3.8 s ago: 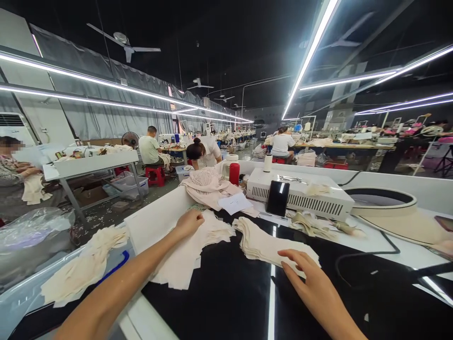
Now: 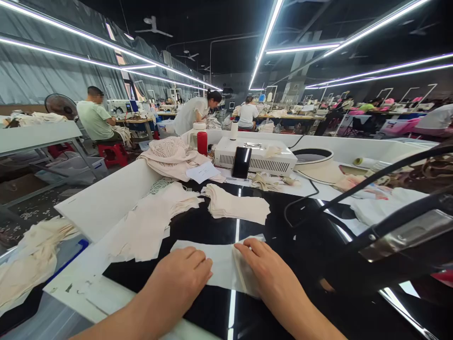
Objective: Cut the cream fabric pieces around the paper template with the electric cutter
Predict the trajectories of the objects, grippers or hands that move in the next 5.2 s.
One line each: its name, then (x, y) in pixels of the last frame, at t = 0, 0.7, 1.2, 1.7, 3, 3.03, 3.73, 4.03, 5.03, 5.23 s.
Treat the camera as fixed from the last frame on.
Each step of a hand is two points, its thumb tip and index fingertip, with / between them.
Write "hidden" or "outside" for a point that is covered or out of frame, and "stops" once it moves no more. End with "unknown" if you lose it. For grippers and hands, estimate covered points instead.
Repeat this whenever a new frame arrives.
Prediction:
black electric cutter: (396, 247) (396, 247) (420, 234) (378, 234) (367, 265) (367, 265) (367, 266) (362, 263) (344, 267) (344, 267)
left hand: (206, 266)/(204, 277) (236, 298)/(245, 285) (241, 300)/(247, 296) (253, 301)/(250, 311) (256, 301)/(259, 307) (256, 300)/(259, 306) (259, 289)/(260, 295) (253, 295)/(261, 301) (257, 308)/(259, 305) (257, 307)/(259, 305)

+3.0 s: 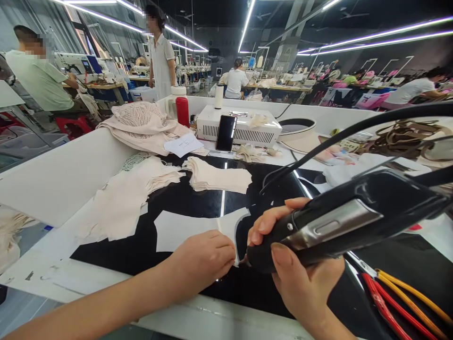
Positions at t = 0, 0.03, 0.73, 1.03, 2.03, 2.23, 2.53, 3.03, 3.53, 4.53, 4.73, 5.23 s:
cream fabric piece: (200, 230) (200, 230) (197, 228) (199, 229) (200, 230) (200, 230) (199, 230) (200, 231) (200, 230) (189, 247) stops
black electric cutter: (343, 222) (343, 222) (341, 222) (334, 219) (310, 223) (310, 224) (310, 225) (310, 223) (307, 223) (374, 193) (363, 196) (376, 195)
left hand: (233, 260)/(236, 264) (233, 259)/(236, 263) (236, 250)/(237, 254) (231, 255)/(237, 259) (233, 266)/(235, 262) (233, 265)/(236, 262) (231, 264)/(234, 265) (233, 264)/(237, 264) (234, 264)/(237, 263) (234, 279)/(238, 279) (246, 258)/(248, 265) (250, 253)/(246, 266)
right hand: (270, 237)/(290, 206) (270, 237)/(290, 206) (272, 239)/(291, 208) (272, 238)/(291, 206) (275, 240)/(292, 207) (274, 237)/(293, 206) (281, 233)/(298, 204) (280, 235)/(295, 205) (278, 234)/(293, 206) (308, 203)/(324, 184) (300, 211)/(317, 188) (303, 210)/(317, 195)

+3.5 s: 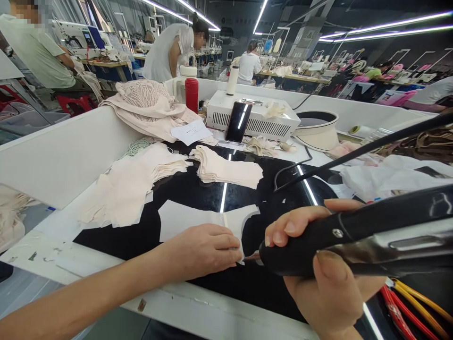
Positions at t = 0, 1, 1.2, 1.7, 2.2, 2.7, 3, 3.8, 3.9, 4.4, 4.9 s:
cream fabric piece: (206, 223) (194, 239) (190, 238) (191, 239) (191, 238) (190, 237) (190, 237) (189, 238) (189, 237) (188, 238) (199, 248)
black electric cutter: (379, 239) (441, 205) (417, 207) (421, 207) (408, 206) (426, 207) (432, 208) (423, 208) (447, 216) (429, 221) outside
left hand: (241, 260)/(243, 259) (241, 276)/(245, 276) (254, 255)/(255, 262) (257, 250)/(251, 261) (259, 244)/(252, 253) (260, 246)/(256, 254) (259, 247)/(256, 254) (260, 247)/(256, 255) (260, 247)/(257, 253) (259, 249)/(256, 253) (232, 242)/(239, 252)
right hand: (316, 242)/(330, 209) (346, 206)/(365, 186) (335, 215)/(354, 190) (342, 214)/(355, 198) (313, 211)/(353, 199) (324, 210)/(367, 202) (327, 209)/(373, 205) (329, 212)/(364, 204) (343, 215)/(368, 197) (333, 221)/(360, 202) (349, 232)/(370, 206)

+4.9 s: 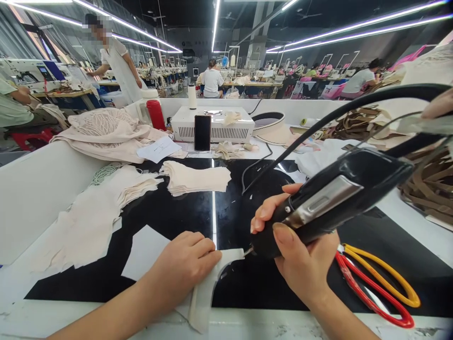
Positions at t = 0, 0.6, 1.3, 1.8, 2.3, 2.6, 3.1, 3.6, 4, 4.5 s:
cream fabric piece: (177, 266) (182, 269) (180, 267) (181, 266) (182, 267) (182, 268) (171, 259) (178, 250) (186, 246) (192, 246)
black electric cutter: (329, 201) (303, 187) (302, 194) (303, 206) (312, 208) (311, 208) (316, 209) (334, 216) (337, 231) (337, 242)
left hand: (209, 251)/(218, 259) (211, 251)/(224, 255) (211, 250)/(223, 255) (212, 253)/(223, 256) (211, 252)/(222, 259) (212, 253)/(223, 256) (185, 272)/(213, 271) (188, 264)/(213, 264) (197, 264)/(215, 262) (239, 307)/(232, 261)
right hand: (270, 219)/(287, 192) (261, 205)/(275, 181) (263, 204)/(279, 184) (264, 215)/(278, 189) (269, 216)/(285, 190) (268, 217)/(283, 193) (266, 225)/(283, 196) (273, 233)/(289, 202) (279, 241)/(294, 208) (275, 249)/(292, 216)

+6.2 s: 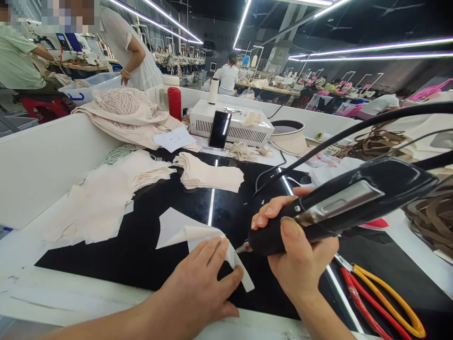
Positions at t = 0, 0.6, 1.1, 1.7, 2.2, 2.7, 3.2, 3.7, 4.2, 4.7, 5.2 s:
cream fabric piece: (201, 237) (201, 238) (202, 238) (202, 238) (202, 238) (202, 238) (213, 248) (214, 251) (211, 251) (211, 245) (210, 241)
black electric cutter: (336, 208) (348, 227) (337, 210) (326, 202) (335, 209) (331, 206) (326, 194) (413, 253) (396, 240) (391, 245) (379, 243)
left hand: (239, 318)/(240, 268) (231, 320)/(235, 271) (233, 320)/(235, 271) (234, 323)/(236, 273) (233, 320)/(235, 271) (234, 322)/(236, 272) (185, 246)/(212, 250) (206, 274)/(209, 275) (244, 288)/(247, 285) (238, 276)/(242, 271) (233, 277)/(239, 266)
right hand: (279, 213)/(296, 195) (286, 233)/(303, 207) (275, 219)/(293, 198) (273, 212)/(291, 192) (280, 217)/(296, 195) (273, 213)/(291, 193) (276, 201)/(294, 183) (346, 256)/(347, 220) (318, 245)/(331, 218) (315, 251)/(330, 219) (315, 250)/(327, 219)

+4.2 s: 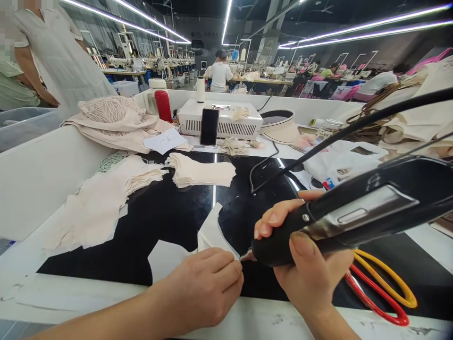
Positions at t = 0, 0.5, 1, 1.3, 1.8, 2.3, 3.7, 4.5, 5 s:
cream fabric piece: (205, 246) (206, 240) (205, 237) (204, 237) (205, 237) (204, 237) (212, 252) stops
black electric cutter: (354, 212) (349, 218) (339, 217) (336, 217) (334, 216) (332, 206) (321, 204) (318, 210) (306, 195)
left hand: (237, 277)/(242, 274) (232, 266)/(236, 262) (228, 268)/(234, 257) (227, 268)/(234, 257) (224, 269)/(232, 257) (222, 264)/(233, 258) (223, 276)/(228, 256) stops
right hand: (287, 226)/(303, 200) (285, 231)/(302, 201) (285, 231)/(299, 201) (285, 231)/(297, 200) (284, 231)/(297, 199) (281, 216)/(298, 190) (268, 218)/(284, 193) (265, 218)/(282, 192) (258, 209)/(274, 186)

